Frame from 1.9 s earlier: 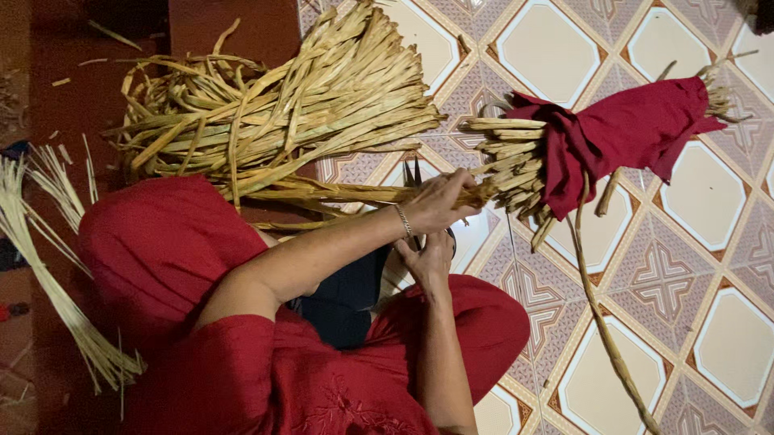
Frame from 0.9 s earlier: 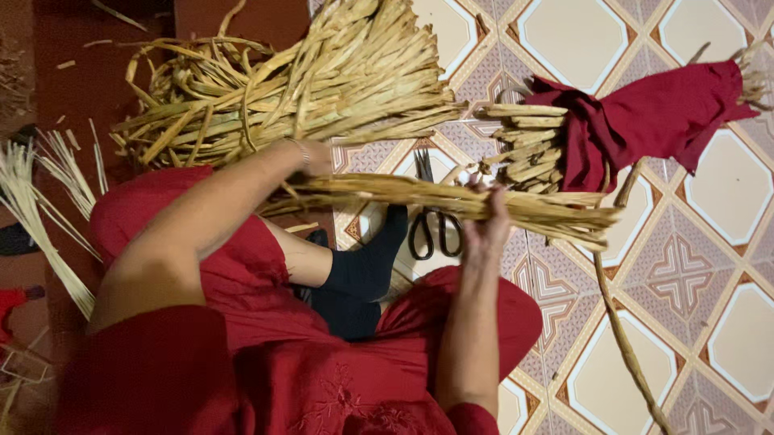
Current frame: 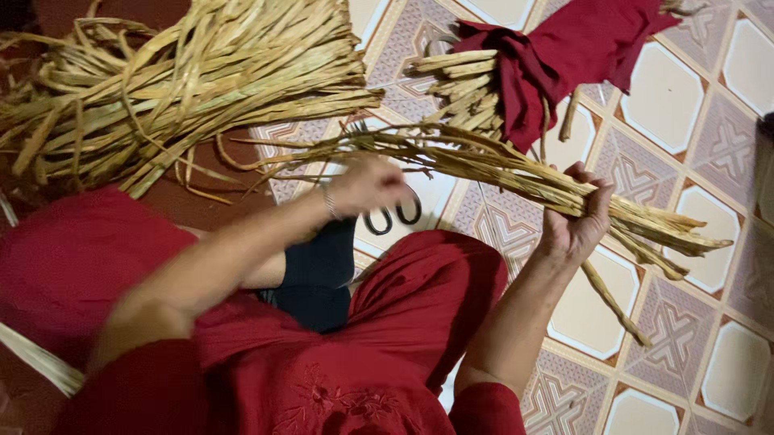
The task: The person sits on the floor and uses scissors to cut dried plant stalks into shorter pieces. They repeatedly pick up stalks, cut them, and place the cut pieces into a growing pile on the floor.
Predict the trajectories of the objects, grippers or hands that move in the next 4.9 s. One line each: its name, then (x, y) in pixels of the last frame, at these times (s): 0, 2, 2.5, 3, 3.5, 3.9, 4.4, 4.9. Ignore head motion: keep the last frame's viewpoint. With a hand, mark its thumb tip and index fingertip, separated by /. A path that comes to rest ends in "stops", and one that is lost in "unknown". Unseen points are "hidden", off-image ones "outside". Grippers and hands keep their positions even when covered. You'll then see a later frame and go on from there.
black-handled scissors: (386, 203) (377, 179) (393, 173) (401, 184) (414, 188) (390, 182) (386, 176) (391, 191)
bunch of dried stalks: (508, 172) hidden (278, 85) (298, 133) (301, 133) (298, 131) (317, 143) (322, 133)
right hand: (614, 187)/(602, 188) (386, 194)/(393, 180) (386, 185)/(406, 168) (404, 207)/(386, 183) (411, 200)/(392, 192) (378, 196)/(405, 180) (386, 184)/(392, 172) (447, 169)/(434, 166)

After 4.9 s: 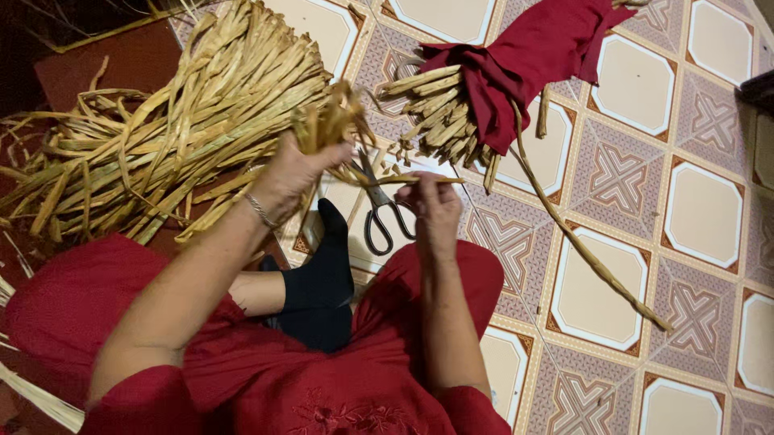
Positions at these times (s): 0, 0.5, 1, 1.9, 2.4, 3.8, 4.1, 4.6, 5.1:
black-handled scissors: (377, 199) (377, 199) (377, 199) (377, 199) (377, 199) (377, 199) (379, 200) (380, 200) (396, 199)
bunch of dried stalks: (302, 157) (317, 168) (276, 135) (283, 156) (317, 162) (355, 210) (316, 194) (302, 179) (283, 176)
few thin dried stalks: (393, 180) (379, 169) (367, 200) (529, 280) stops
left hand: (350, 151)/(348, 145) (368, 169)/(365, 161) (308, 110)/(311, 96) (305, 116)/(309, 121) (355, 160)/(368, 151) (379, 207)/(377, 206) (347, 177)/(348, 184) (334, 162)/(338, 164) (309, 144)/(317, 150)
right hand: (426, 176)/(415, 175) (389, 175)/(385, 164) (416, 182)/(412, 178) (649, 350)/(639, 346) (536, 288)/(534, 280) (390, 198)/(384, 178) (378, 219)/(389, 202) (386, 221)/(399, 205) (383, 197)/(395, 194)

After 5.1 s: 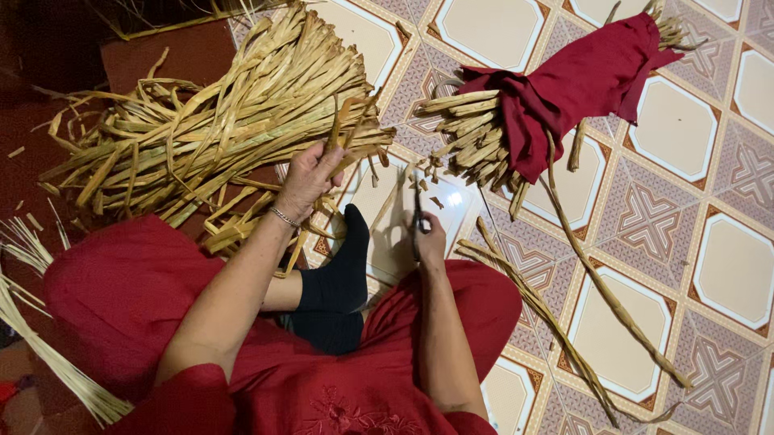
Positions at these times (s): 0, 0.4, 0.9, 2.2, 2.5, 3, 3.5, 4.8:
black-handled scissors: (417, 215) (409, 207) (405, 208) (406, 209) (399, 209) (423, 210) (422, 210) (413, 216)
bunch of dried stalks: (312, 179) (321, 191) (324, 191) (328, 198) (329, 202) (326, 198) (318, 191) (315, 205)
left hand: (340, 151)/(347, 158) (357, 171)/(358, 179) (362, 175)/(357, 187) (369, 179)/(367, 189) (372, 190)/(370, 187) (369, 184)/(374, 171) (354, 185)/(362, 167) (344, 206)/(359, 196)
right hand: (405, 211)/(417, 209) (402, 222)/(412, 203) (398, 227)/(408, 205) (394, 230)/(412, 202) (383, 234)/(406, 201) (416, 224)/(413, 208) (431, 229)/(413, 199) (431, 235)/(396, 214)

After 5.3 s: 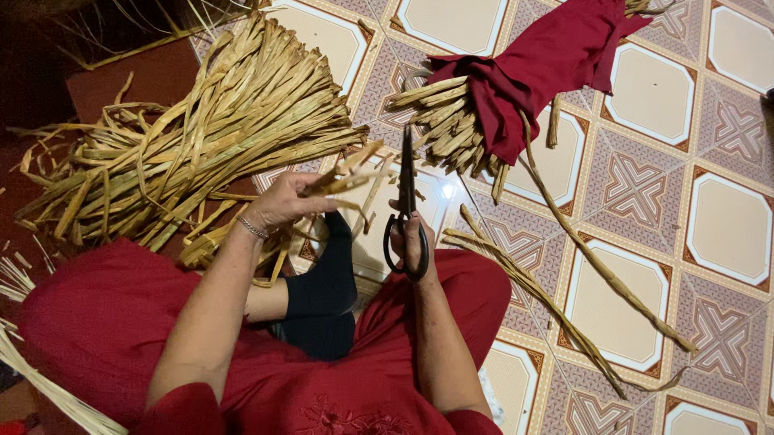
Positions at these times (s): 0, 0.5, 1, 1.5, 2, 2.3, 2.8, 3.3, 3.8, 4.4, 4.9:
black-handled scissors: (406, 205) (395, 211) (380, 216) (395, 212) (389, 204) (391, 213) (391, 223) stops
bunch of dried stalks: (290, 203) (267, 187) (268, 190) (277, 193) (306, 173) (331, 171) (406, 183) (508, 219) (550, 255) (611, 339) (548, 325)
left hand: (331, 204)/(334, 196) (290, 146)/(296, 144) (284, 151)/(294, 148) (295, 155)/(297, 151) (317, 137)/(339, 125) (367, 151)/(372, 151) (456, 177)/(465, 134) (382, 222)/(385, 159) (360, 245)/(377, 216) (462, 232)/(471, 224) (432, 268)/(468, 234)
right hand: (417, 214)/(392, 202) (411, 223)/(380, 209) (409, 230)/(362, 215) (405, 218)/(382, 215) (383, 219)/(400, 202) (383, 227)/(399, 214) (387, 198)/(387, 193) (624, 222)/(602, 217) (640, 266)/(619, 259) outside (554, 352)/(577, 346)

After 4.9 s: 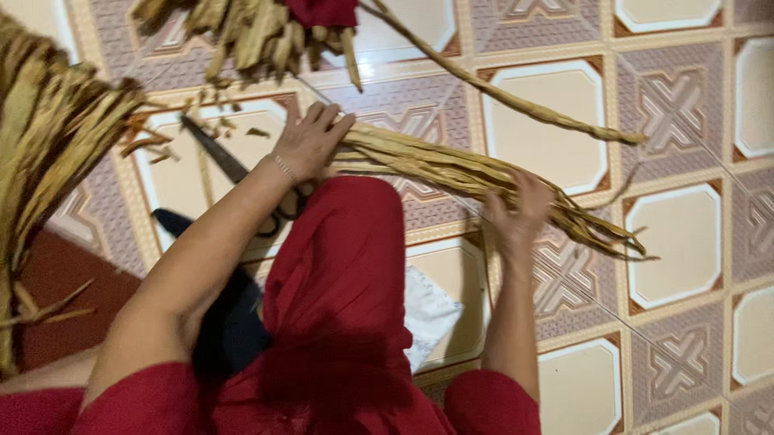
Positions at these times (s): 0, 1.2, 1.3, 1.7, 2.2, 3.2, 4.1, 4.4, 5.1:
bunch of dried stalks: (472, 175) (502, 156) stops
thick twisted dried stalk: (490, 91) (631, 53) (624, 23) (332, 50) (192, 61) (163, 99) (354, 143) (500, 166) (506, 175)
left hand: (334, 175)/(350, 116) (366, 127)/(376, 106) (350, 113)/(379, 105) (228, 149)/(220, 117) (96, 141)/(71, 96) (27, 132)/(23, 123) (110, 151)/(110, 143) (275, 144)/(259, 107) (63, 143)/(55, 133)
right hand: (494, 194)/(514, 177) (683, 10)/(665, 7) outside outside (328, 11)/(329, 14) (260, 89)/(257, 80) (502, 126)/(504, 114) (625, 205)/(610, 204) (545, 155)/(542, 157)

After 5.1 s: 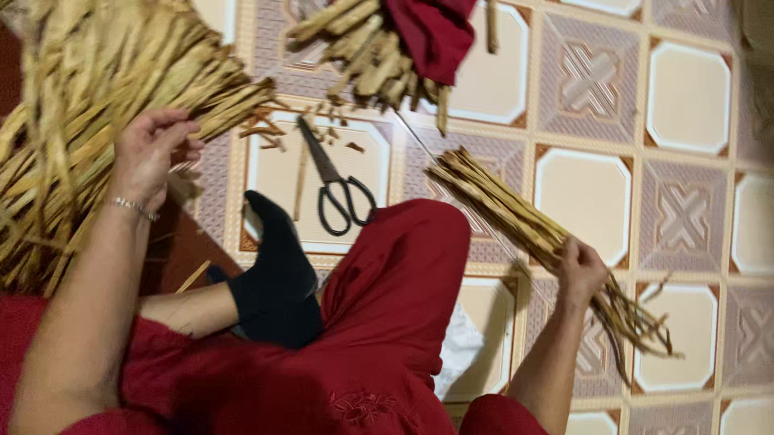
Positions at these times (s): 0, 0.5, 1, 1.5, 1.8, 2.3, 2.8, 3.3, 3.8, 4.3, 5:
black-handled scissors: (330, 178) (330, 178) (330, 178) (332, 166) (328, 167) (316, 166) (316, 166) (331, 165) (336, 160) (308, 160) (305, 166)
single flat dried stalk: hidden hidden hidden (231, 183) (229, 191) (250, 206) (273, 201) (240, 164) (233, 151) (246, 136) (262, 148)
left hand: (192, 128)/(187, 118) (141, 125)/(144, 122) (171, 128)/(167, 118) (244, 178)/(228, 179) (272, 141)/(261, 141) (291, 164)/(285, 156) (291, 160)/(293, 161) (267, 140)/(269, 144) (256, 127)/(259, 130) (270, 116)/(272, 117) (284, 124)/(289, 130)
right hand: (570, 240)/(566, 241) (347, 152)/(351, 152) (343, 163)/(351, 162) (343, 191)/(352, 170) (333, 185)/(348, 173) (302, 147)/(304, 141) (306, 158)/(303, 147) (344, 181)/(350, 168) (332, 174)/(355, 153) (306, 181)/(319, 158) (300, 185)/(314, 167)

